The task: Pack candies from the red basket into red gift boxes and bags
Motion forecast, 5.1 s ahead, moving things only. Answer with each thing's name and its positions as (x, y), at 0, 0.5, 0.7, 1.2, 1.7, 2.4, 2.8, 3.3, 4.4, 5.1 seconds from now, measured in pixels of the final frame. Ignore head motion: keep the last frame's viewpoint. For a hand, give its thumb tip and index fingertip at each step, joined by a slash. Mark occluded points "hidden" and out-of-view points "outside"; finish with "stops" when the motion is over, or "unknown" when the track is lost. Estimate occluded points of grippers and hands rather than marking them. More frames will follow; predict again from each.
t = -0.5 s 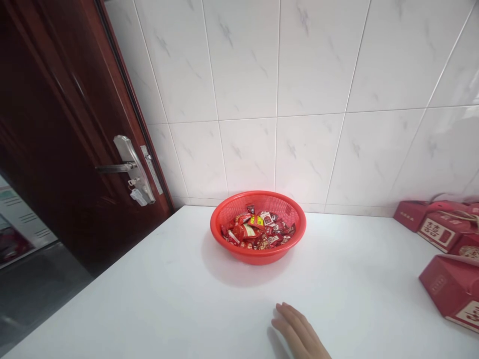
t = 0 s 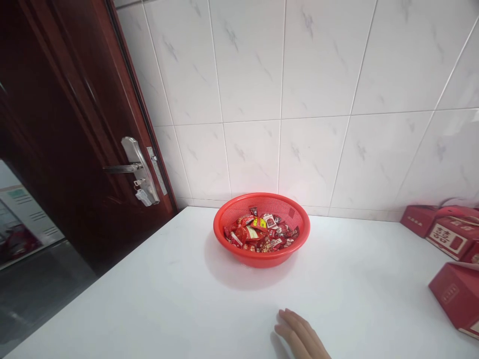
red floral gift bag: hidden (187, 279) (240, 288) (273, 302) (293, 296) (278, 295) stops

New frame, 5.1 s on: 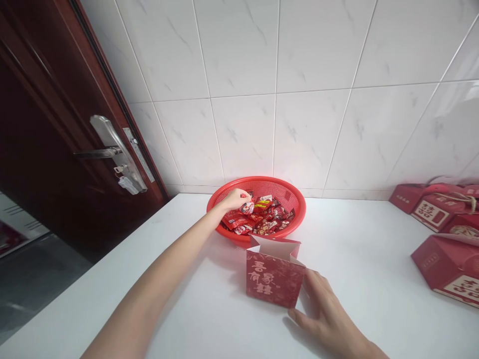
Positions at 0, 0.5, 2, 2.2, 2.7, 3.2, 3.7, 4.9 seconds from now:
left hand: (253, 200)/(248, 203) (242, 206)/(252, 204) (267, 198)/(255, 204) (266, 200)/(254, 206) (263, 215)/(253, 218) unknown
right hand: (290, 306)/(287, 263) (289, 307)/(286, 263) (307, 287)/(298, 260) (311, 254)/(303, 241) (271, 192)/(269, 190) (274, 194)/(271, 193) stops

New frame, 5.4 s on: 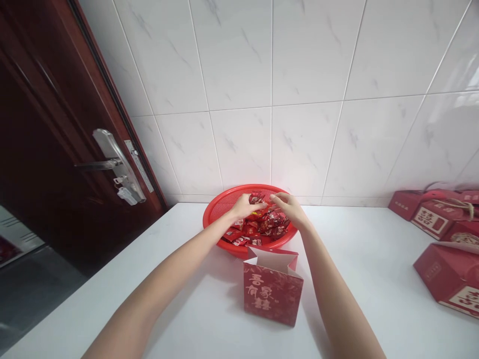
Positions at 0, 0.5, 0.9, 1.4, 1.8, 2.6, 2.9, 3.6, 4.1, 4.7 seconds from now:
bunch of red wrapped candies: (258, 200) (263, 202) (266, 203) (268, 204) (273, 198) (272, 200) (278, 195) (268, 201) (271, 200) (274, 197)
left hand: (272, 206)/(261, 207) (272, 201)/(264, 205) (271, 198)/(266, 207) (270, 208)/(264, 208) (270, 209)/(267, 197) (270, 216)/(263, 209) (266, 213)/(263, 207) (269, 209)/(260, 206) (265, 204)/(269, 204) (262, 229)/(268, 225)
right hand: (268, 197)/(268, 202) (267, 207)/(267, 203) (266, 206)/(267, 204) (268, 205)/(270, 203) (271, 199)/(272, 196) (268, 201)/(275, 202) (275, 193)/(281, 196) (266, 203)/(272, 204) (268, 201)/(272, 203) (272, 194)/(279, 200)

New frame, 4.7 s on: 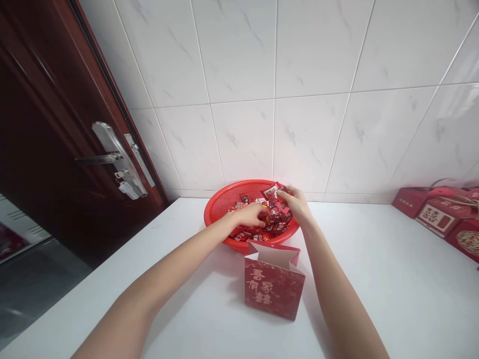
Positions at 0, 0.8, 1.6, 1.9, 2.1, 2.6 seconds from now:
bunch of red wrapped candies: (275, 192) (274, 195) (274, 179) (274, 175) stops
left hand: (264, 225)/(269, 220) (264, 232)/(262, 225) (272, 192)/(268, 174) (269, 191)/(260, 168) (264, 183)/(263, 170) (257, 180)/(263, 170)
right hand: (274, 190)/(281, 196) (273, 191)/(280, 197) (285, 171)/(289, 181) (285, 167)/(285, 174) (289, 164)/(289, 172) (288, 164)/(287, 170)

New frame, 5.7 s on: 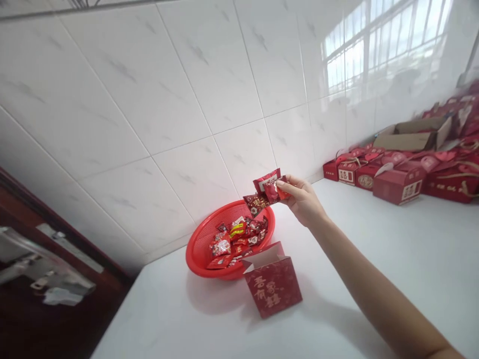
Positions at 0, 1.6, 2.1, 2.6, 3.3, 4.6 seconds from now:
bunch of red wrapped candies: (267, 190) (260, 194) (258, 197) (263, 207) (260, 226) (262, 248)
right hand: (276, 182)/(277, 185) (264, 185)/(269, 187) (264, 192)/(271, 196) (268, 192)/(270, 198) (258, 213)/(265, 217) (260, 242)/(257, 248)

